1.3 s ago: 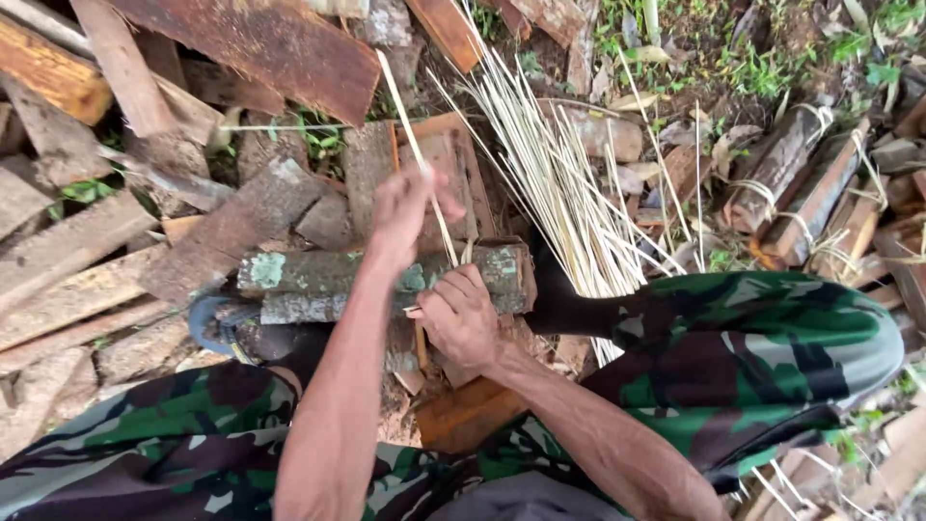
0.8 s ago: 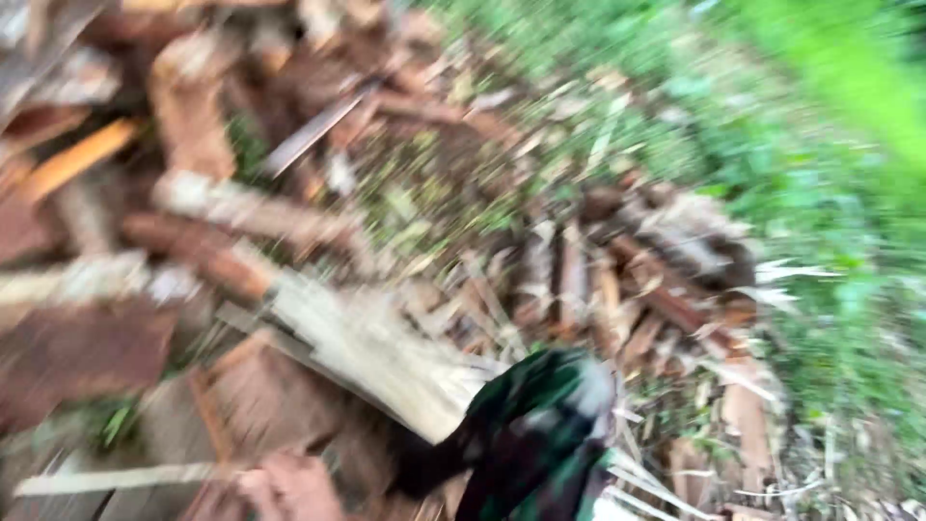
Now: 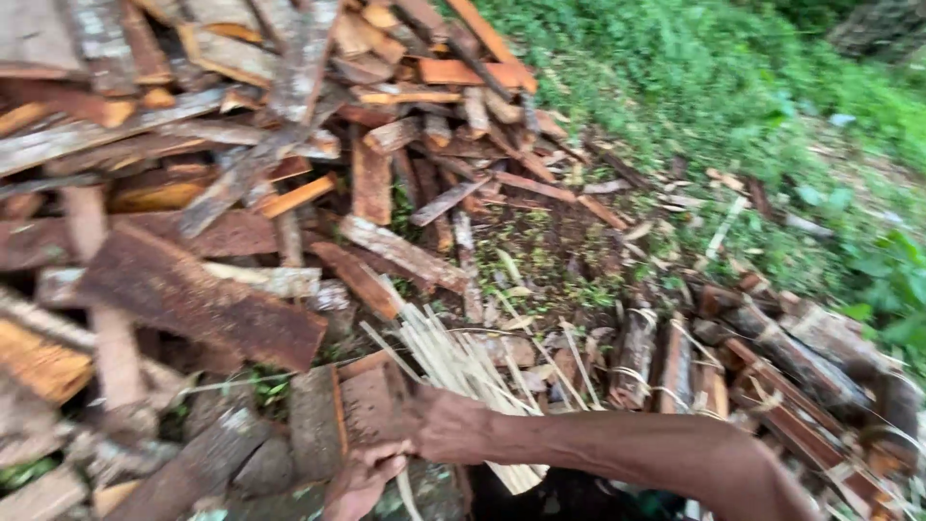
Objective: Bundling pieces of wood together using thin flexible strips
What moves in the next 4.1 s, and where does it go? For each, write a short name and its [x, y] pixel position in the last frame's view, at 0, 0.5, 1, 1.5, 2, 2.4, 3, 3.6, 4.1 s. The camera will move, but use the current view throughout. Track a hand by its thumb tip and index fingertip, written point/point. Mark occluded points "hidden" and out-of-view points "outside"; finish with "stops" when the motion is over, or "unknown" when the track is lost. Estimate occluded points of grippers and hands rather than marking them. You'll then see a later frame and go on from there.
thin pale bamboo strip: [401, 460] [412, 434] [413, 458] [416, 446] [403, 452] [416, 454] [396, 462] [407, 448] [413, 480]
left hand: [398, 464]/[408, 452] [413, 454]/[418, 454] [416, 455]/[417, 443] [409, 457]/[410, 448] [408, 453]/[414, 454] [412, 460]/[414, 453] [363, 440]/[369, 429] [397, 446]/[403, 447] [410, 461]/[418, 460]
right hand: [441, 427]/[450, 433] [423, 396]/[412, 379] [447, 481]/[448, 492] [473, 400]/[473, 403] [416, 413]/[419, 430] [462, 404]/[461, 407] [387, 426]/[383, 426] [437, 441]/[441, 456] [447, 509]/[440, 504]

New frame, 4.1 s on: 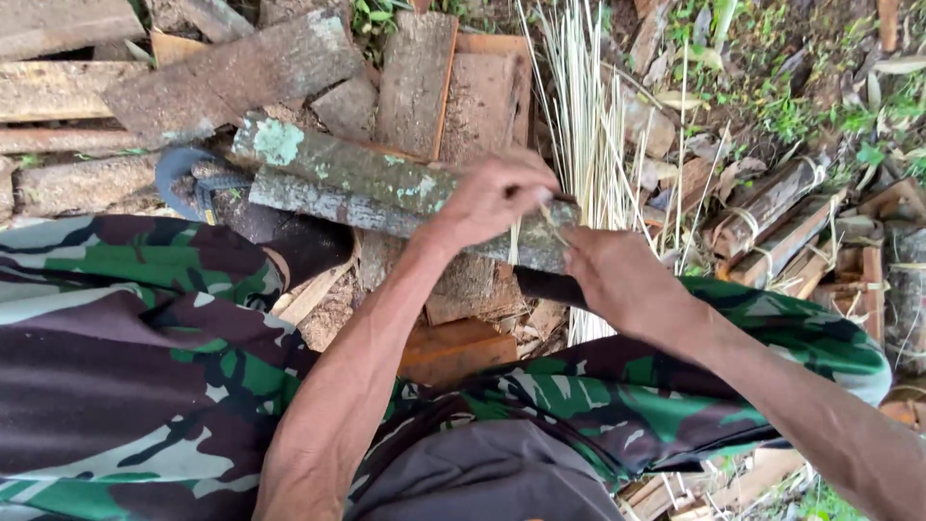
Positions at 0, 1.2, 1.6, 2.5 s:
thin pale bamboo strip: [544, 211] [541, 225] [545, 238] [530, 226]
left hand: [543, 192]/[556, 195] [567, 193]/[565, 223] [576, 193]/[552, 214] [556, 208]/[533, 215]
right hand: [577, 257]/[563, 248] [591, 238]/[575, 243] [587, 246]/[597, 255] [549, 246]/[567, 251]

